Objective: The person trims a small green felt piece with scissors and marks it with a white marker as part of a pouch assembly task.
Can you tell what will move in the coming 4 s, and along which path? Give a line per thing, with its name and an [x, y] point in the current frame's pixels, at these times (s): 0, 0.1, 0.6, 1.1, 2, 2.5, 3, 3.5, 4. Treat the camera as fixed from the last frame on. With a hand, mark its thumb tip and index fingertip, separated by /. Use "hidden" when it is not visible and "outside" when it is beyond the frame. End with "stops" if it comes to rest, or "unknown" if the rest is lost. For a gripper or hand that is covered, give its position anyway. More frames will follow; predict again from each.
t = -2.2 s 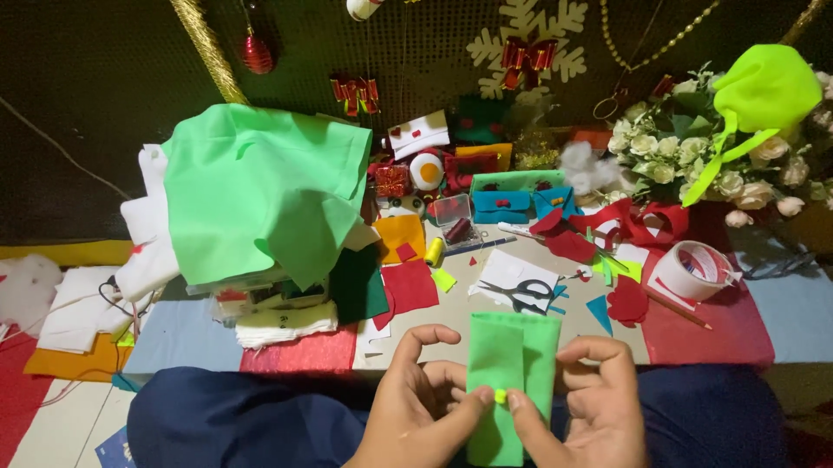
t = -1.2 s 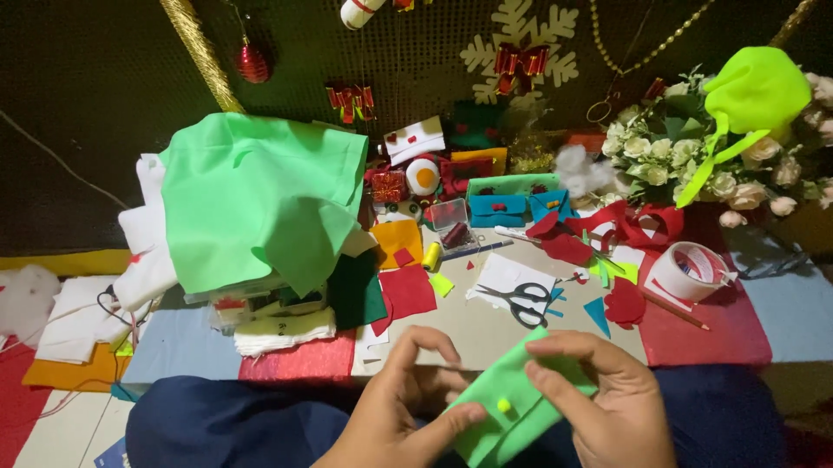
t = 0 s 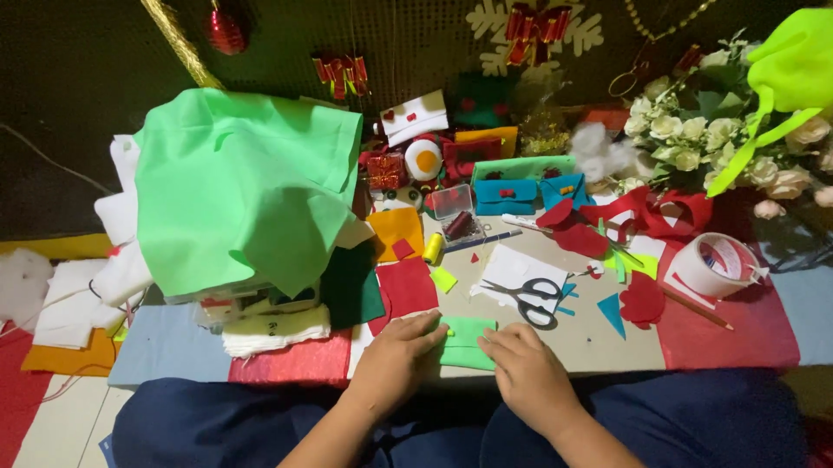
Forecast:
light green felt pouch with yellow bow: [465, 343] [464, 347] [461, 348] [457, 349] [451, 355] [451, 355] [458, 347] stops
left hand: [432, 358]/[446, 327] [430, 358]/[445, 329] [435, 360]/[441, 329] [416, 364]/[433, 337] [445, 390]/[442, 328] [405, 359]/[412, 317] [456, 405]/[462, 345] [467, 409]/[454, 330] [465, 404]/[462, 340]
right hand: [496, 365]/[480, 345] [499, 367]/[478, 348] [491, 359]/[482, 339] [489, 369]/[480, 350] [451, 404]/[454, 332] [494, 373]/[483, 363] [474, 412]/[462, 366] [471, 403]/[471, 326] [483, 410]/[471, 322]

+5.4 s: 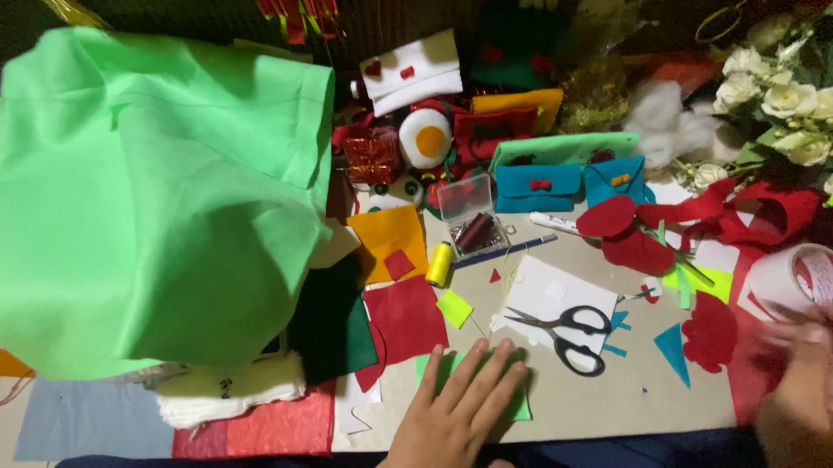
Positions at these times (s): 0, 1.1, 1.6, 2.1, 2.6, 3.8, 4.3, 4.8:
brown pencil: [778, 338] hidden hidden [806, 334] [809, 347] [541, 362] [517, 390] [524, 379]
white tape roll: [794, 282] [810, 279] [778, 240] [767, 248] stops
blue and white card: hidden hidden [772, 283] [760, 315] [765, 335] [530, 377] [526, 357] [521, 361]
left hand: [502, 437]/[521, 366] [501, 401]/[518, 361] [504, 411]/[519, 362] [503, 405]/[495, 378] [486, 399]/[485, 378] [487, 399]/[485, 379] [477, 413]/[495, 377] [491, 417]/[499, 381]
right hand: [803, 331]/[785, 325] outside [812, 308]/outside [770, 346]/[789, 336] [771, 367]/[792, 341] [534, 377]/[529, 360] [526, 398]/[507, 360] [525, 393]/[510, 360]

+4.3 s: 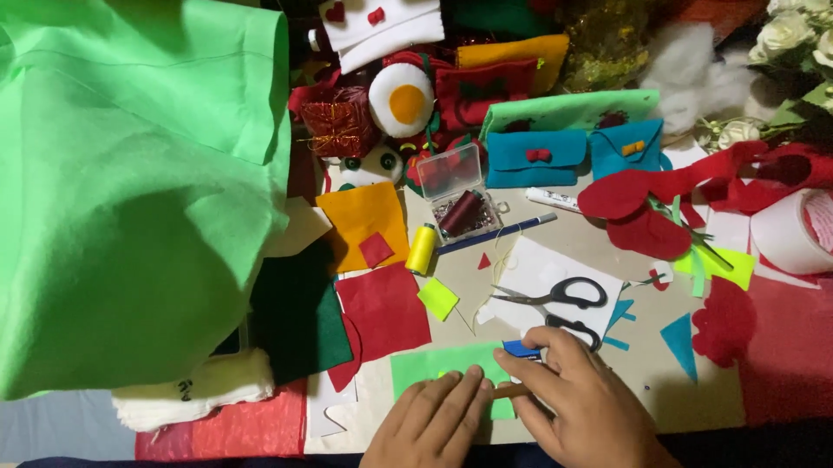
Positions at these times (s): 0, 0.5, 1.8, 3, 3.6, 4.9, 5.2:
brown pencil: [512, 390] [519, 378] [646, 350] [560, 387] stops
left hand: [466, 419]/[487, 381] [482, 424]/[491, 385] [506, 442]/[492, 435] [498, 432]/[489, 424] stops
right hand: [521, 402]/[501, 360] [520, 396]/[504, 360] [596, 360]/[586, 347] [506, 375]/[507, 361] stops

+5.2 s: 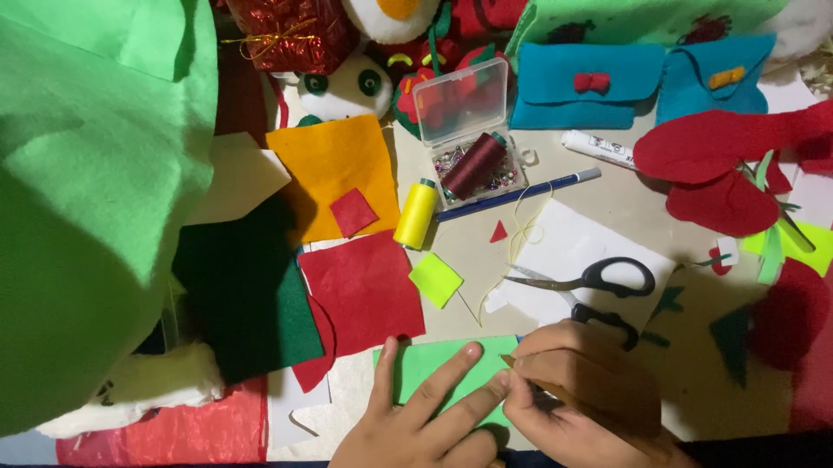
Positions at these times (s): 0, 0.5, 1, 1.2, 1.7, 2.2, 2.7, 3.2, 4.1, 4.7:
left hand: [495, 438]/[485, 431] [506, 447]/[483, 432] stops

